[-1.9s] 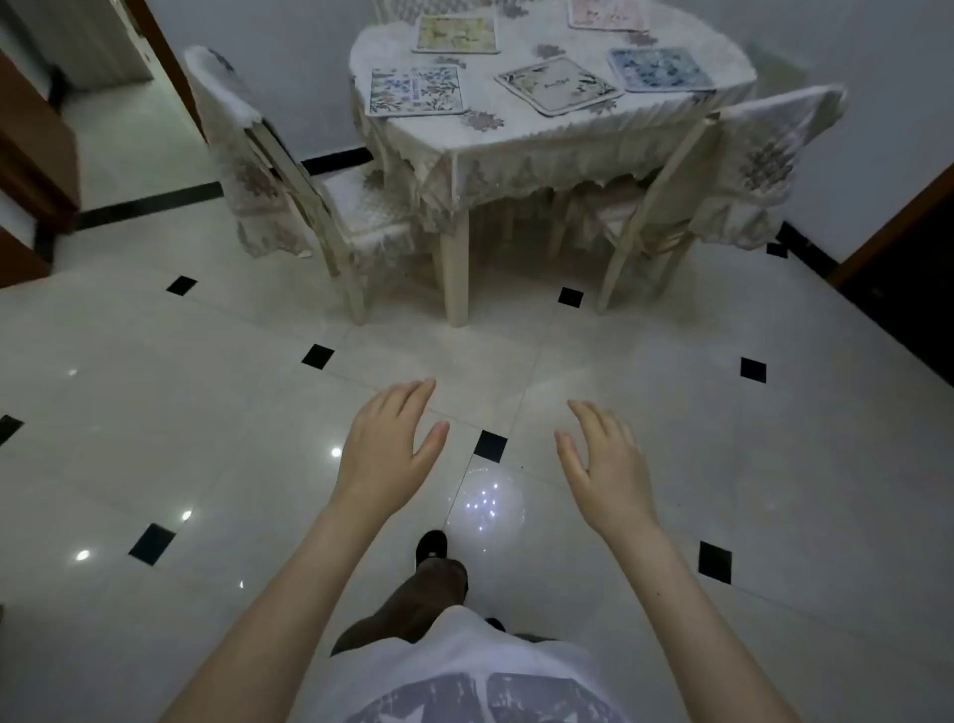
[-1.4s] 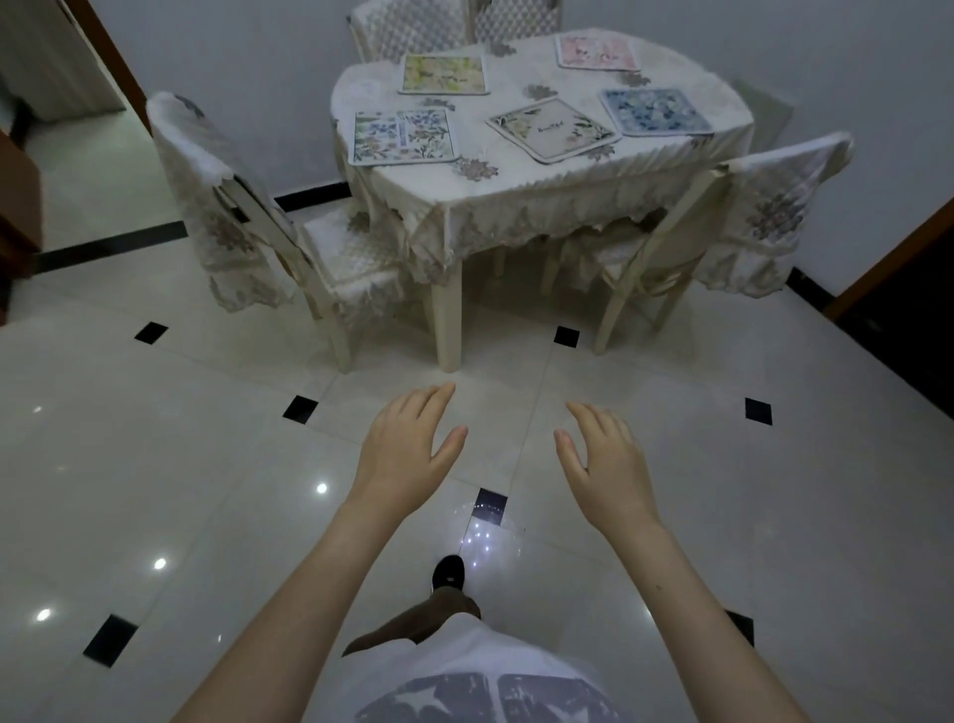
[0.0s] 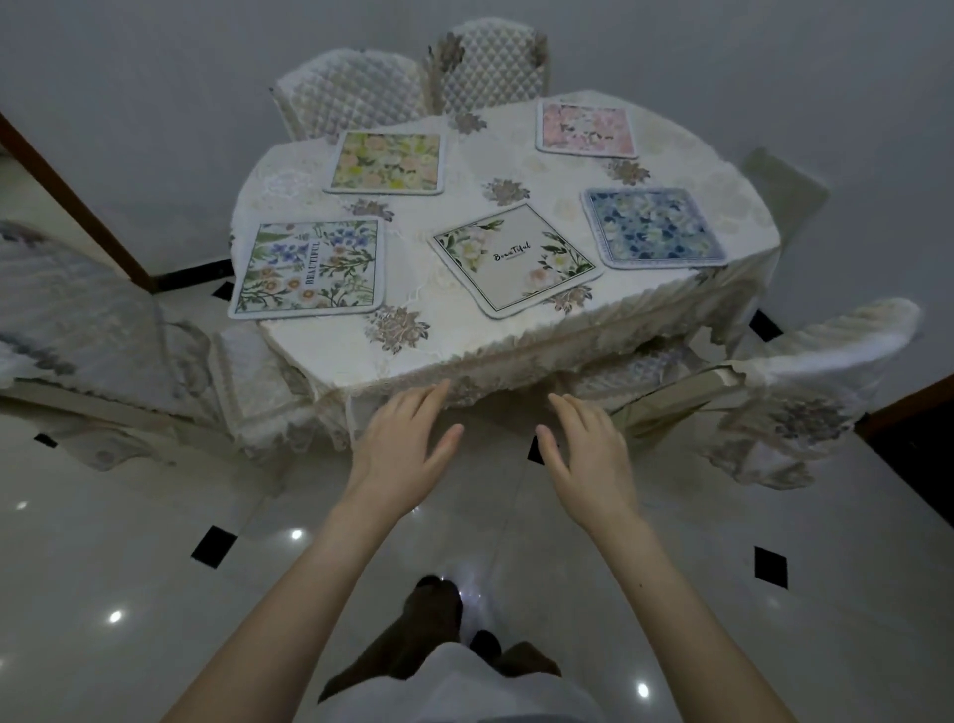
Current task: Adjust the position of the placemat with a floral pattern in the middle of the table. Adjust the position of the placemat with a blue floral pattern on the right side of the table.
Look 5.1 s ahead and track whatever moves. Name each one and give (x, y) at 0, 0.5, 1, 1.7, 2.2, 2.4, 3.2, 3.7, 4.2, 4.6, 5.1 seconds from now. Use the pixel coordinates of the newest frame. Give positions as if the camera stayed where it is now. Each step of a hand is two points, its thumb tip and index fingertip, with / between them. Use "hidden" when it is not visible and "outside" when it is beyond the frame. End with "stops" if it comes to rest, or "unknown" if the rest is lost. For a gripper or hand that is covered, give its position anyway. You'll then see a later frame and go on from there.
white floral placemat with script lettering: (514, 256) (514, 256) (514, 256) (514, 256) (513, 254) (511, 257) (495, 282) stops
left hand: (455, 423)/(447, 379) (458, 299)/(453, 271) (467, 215)/(462, 195) (478, 243)/(464, 233) (470, 270)/(459, 273) (466, 275)/(457, 277) (445, 301)/(436, 300) (476, 302)/(458, 284) (491, 242)/(477, 239) (542, 217)/(532, 218) (618, 220)/(609, 221)
right hand: (544, 428)/(554, 398) (520, 305)/(530, 289) (511, 217)/(520, 205) (539, 210)/(540, 200) (551, 239)/(558, 226) (565, 235)/(566, 236) (556, 259)/(553, 261) (522, 282)/(515, 264) (532, 245)/(535, 228) (583, 224)/(594, 212) (666, 222)/(679, 209)

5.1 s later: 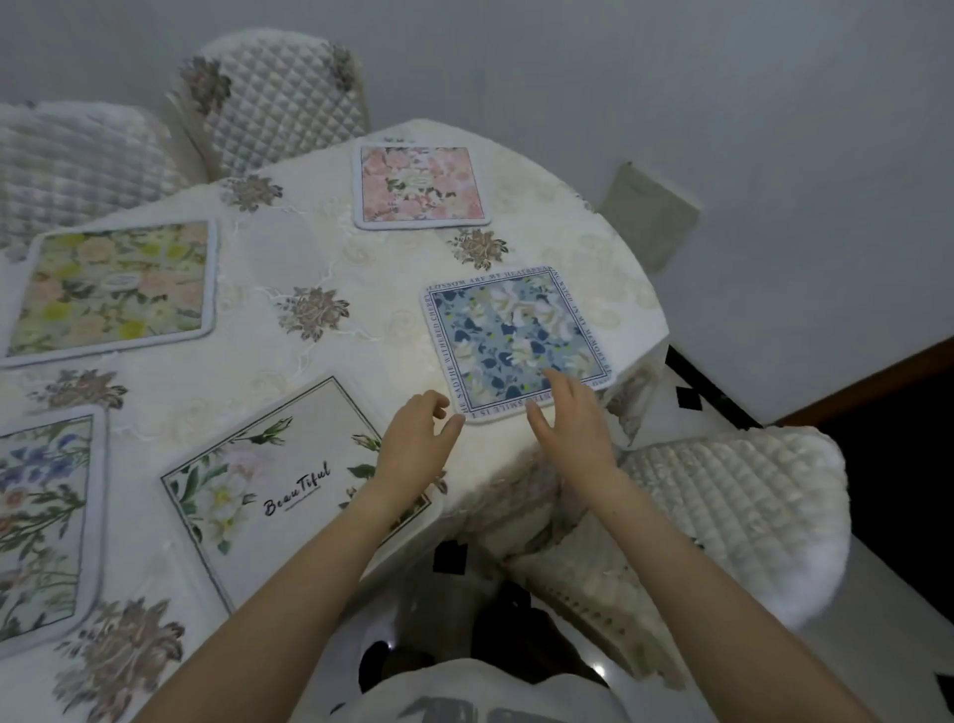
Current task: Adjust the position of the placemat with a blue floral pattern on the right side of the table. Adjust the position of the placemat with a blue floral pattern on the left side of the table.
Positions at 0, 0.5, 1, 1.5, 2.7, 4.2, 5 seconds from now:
blue floral placemat: (514, 337) (514, 337) (509, 343) (505, 350) (504, 358) (501, 342) (501, 342)
left hand: (459, 412)/(448, 404) (483, 371)/(468, 368) (455, 372)/(453, 374) (467, 400)/(469, 408) (496, 389)/(477, 362) outside/(201, 681) outside
right hand: (529, 401)/(544, 369) (578, 332)/(582, 313) (591, 325)/(595, 329) (578, 307)/(576, 305) (543, 343)/(538, 318) (419, 585)/(410, 531) outside

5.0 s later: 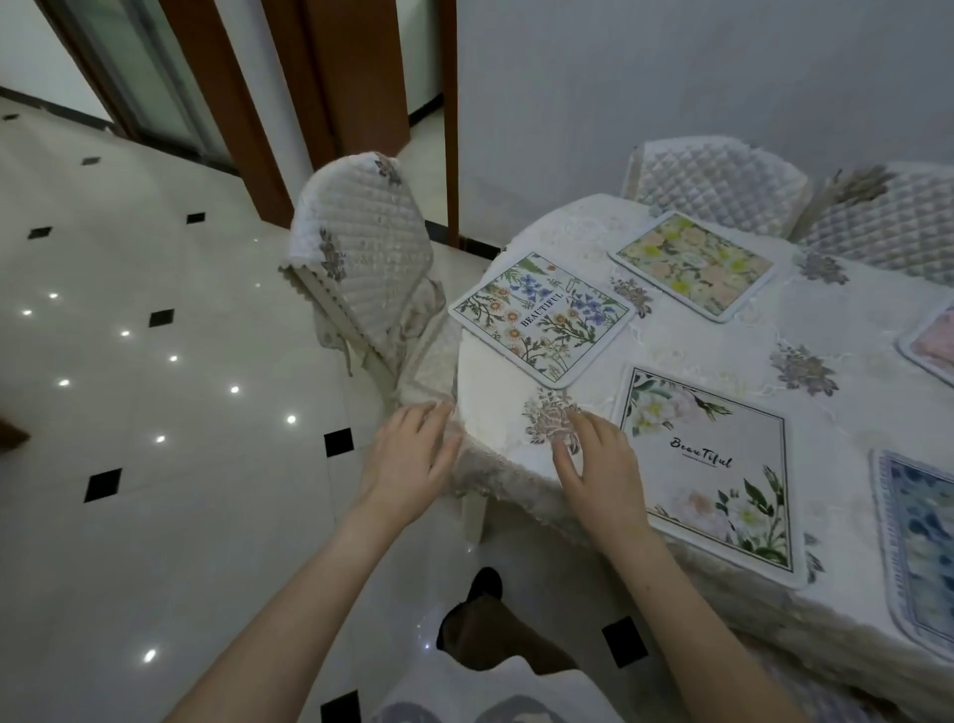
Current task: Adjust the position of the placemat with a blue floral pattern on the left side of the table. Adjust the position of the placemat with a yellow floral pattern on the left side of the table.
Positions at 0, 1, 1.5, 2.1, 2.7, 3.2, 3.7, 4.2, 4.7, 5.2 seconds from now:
white placemat with blue wildflowers and daisies: (541, 316) (541, 316) (541, 316) (539, 330) (539, 331) (553, 311) (551, 306) (550, 300) (550, 292) (550, 292)
left hand: (453, 434)/(447, 407) (484, 270)/(491, 262) (466, 262)/(482, 244) (504, 269)/(509, 262) (496, 268)/(495, 269) (500, 261)/(498, 260) (511, 269)/(516, 252) (520, 285)/(530, 266) (518, 231)/(520, 231) (394, 165)/(396, 168)
right hand: (559, 442)/(570, 414) (537, 306)/(557, 303) (517, 289)/(541, 290) (578, 308)/(596, 312) (600, 328)/(612, 327) (617, 299)/(629, 290) (613, 301)/(625, 296) (560, 295)/(579, 283) (564, 239)/(573, 245) (446, 172)/(456, 173)

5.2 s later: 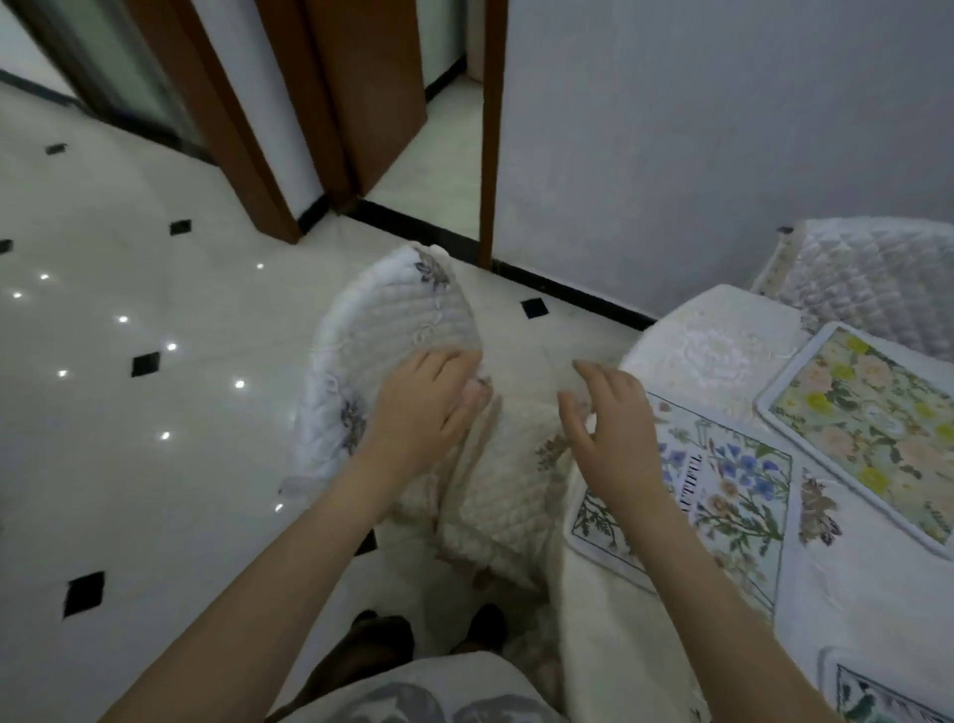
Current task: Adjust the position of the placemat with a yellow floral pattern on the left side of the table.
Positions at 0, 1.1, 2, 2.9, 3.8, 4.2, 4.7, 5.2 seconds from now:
left hand: (475, 383)/(471, 363) outside/(12, 342) (219, 121)/(241, 120) (454, 87)/(477, 94) (700, 87)/(723, 106) (747, 145)/(766, 166) (856, 229)/(876, 258) (935, 323)/outside
right hand: (566, 390)/(573, 369) (98, 353)/(136, 324) (284, 151)/(313, 151) (468, 124)/(492, 132) (686, 132)/(705, 145) (726, 180)/(744, 203) (833, 275)/(857, 306) (913, 368)/(934, 397)

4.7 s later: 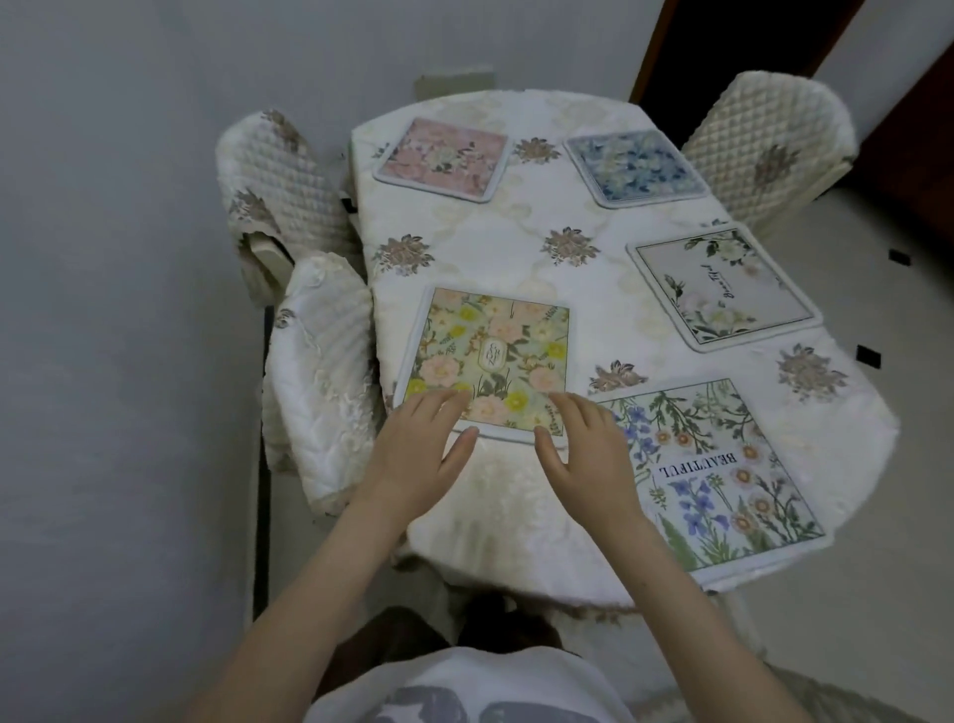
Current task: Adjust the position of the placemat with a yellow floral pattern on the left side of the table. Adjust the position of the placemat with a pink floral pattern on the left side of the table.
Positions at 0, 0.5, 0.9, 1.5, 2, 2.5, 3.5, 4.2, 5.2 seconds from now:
yellow floral placemat: (490, 358) (490, 358) (493, 357) (492, 363) (490, 380) stops
left hand: (473, 426)/(468, 395) (473, 334)/(471, 314) (432, 356)/(427, 332) (429, 381)/(416, 357) (431, 409)/(413, 385) (465, 412)/(459, 379) (453, 399)/(464, 358) (305, 530)/(338, 470) (87, 404)/(109, 356)
right hand: (540, 428)/(551, 396) (535, 341)/(542, 324) (539, 364)/(557, 354) (561, 361)/(565, 343) (563, 376)/(564, 351) (514, 395)/(516, 367) (535, 415)/(563, 376) (399, 571)/(445, 519) (173, 391)/(202, 346)

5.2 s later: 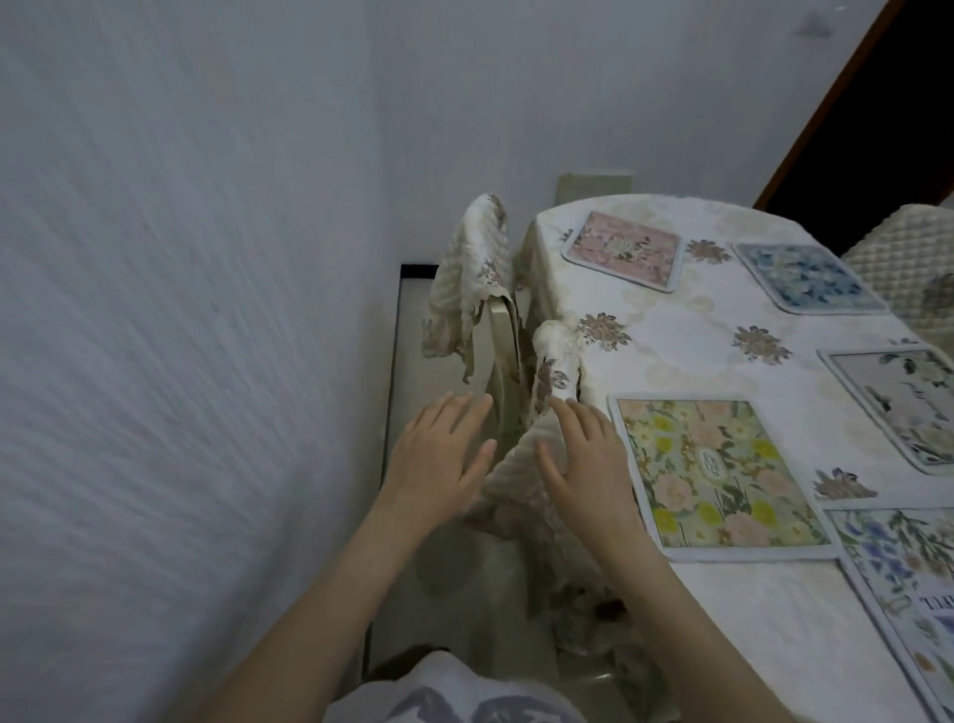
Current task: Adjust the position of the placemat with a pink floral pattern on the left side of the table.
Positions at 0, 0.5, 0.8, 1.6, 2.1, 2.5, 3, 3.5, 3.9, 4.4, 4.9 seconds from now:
pink floral placemat: (625, 249) (625, 249) (625, 249) (625, 249) (625, 249) (625, 249) (619, 248) (617, 256) (618, 269) (613, 284) (614, 282)
left hand: (489, 438)/(485, 396) (485, 301)/(487, 279) (504, 240)/(508, 226) (548, 193)/(561, 191) (568, 189)/(583, 188) (593, 190)/(610, 189) (610, 215)/(619, 213) (607, 211)/(609, 213) (595, 227)/(594, 226) (582, 239)/(584, 237) (580, 253)/(593, 252)
right hand: (541, 437)/(555, 399) (513, 306)/(528, 284) (527, 250)/(542, 238) (567, 213)/(589, 210) (581, 209)/(605, 211) (601, 206)/(620, 209) (611, 250)/(627, 266) (616, 266)/(618, 274) (633, 283)/(639, 291) (632, 303)/(639, 311) (602, 287)/(618, 291)

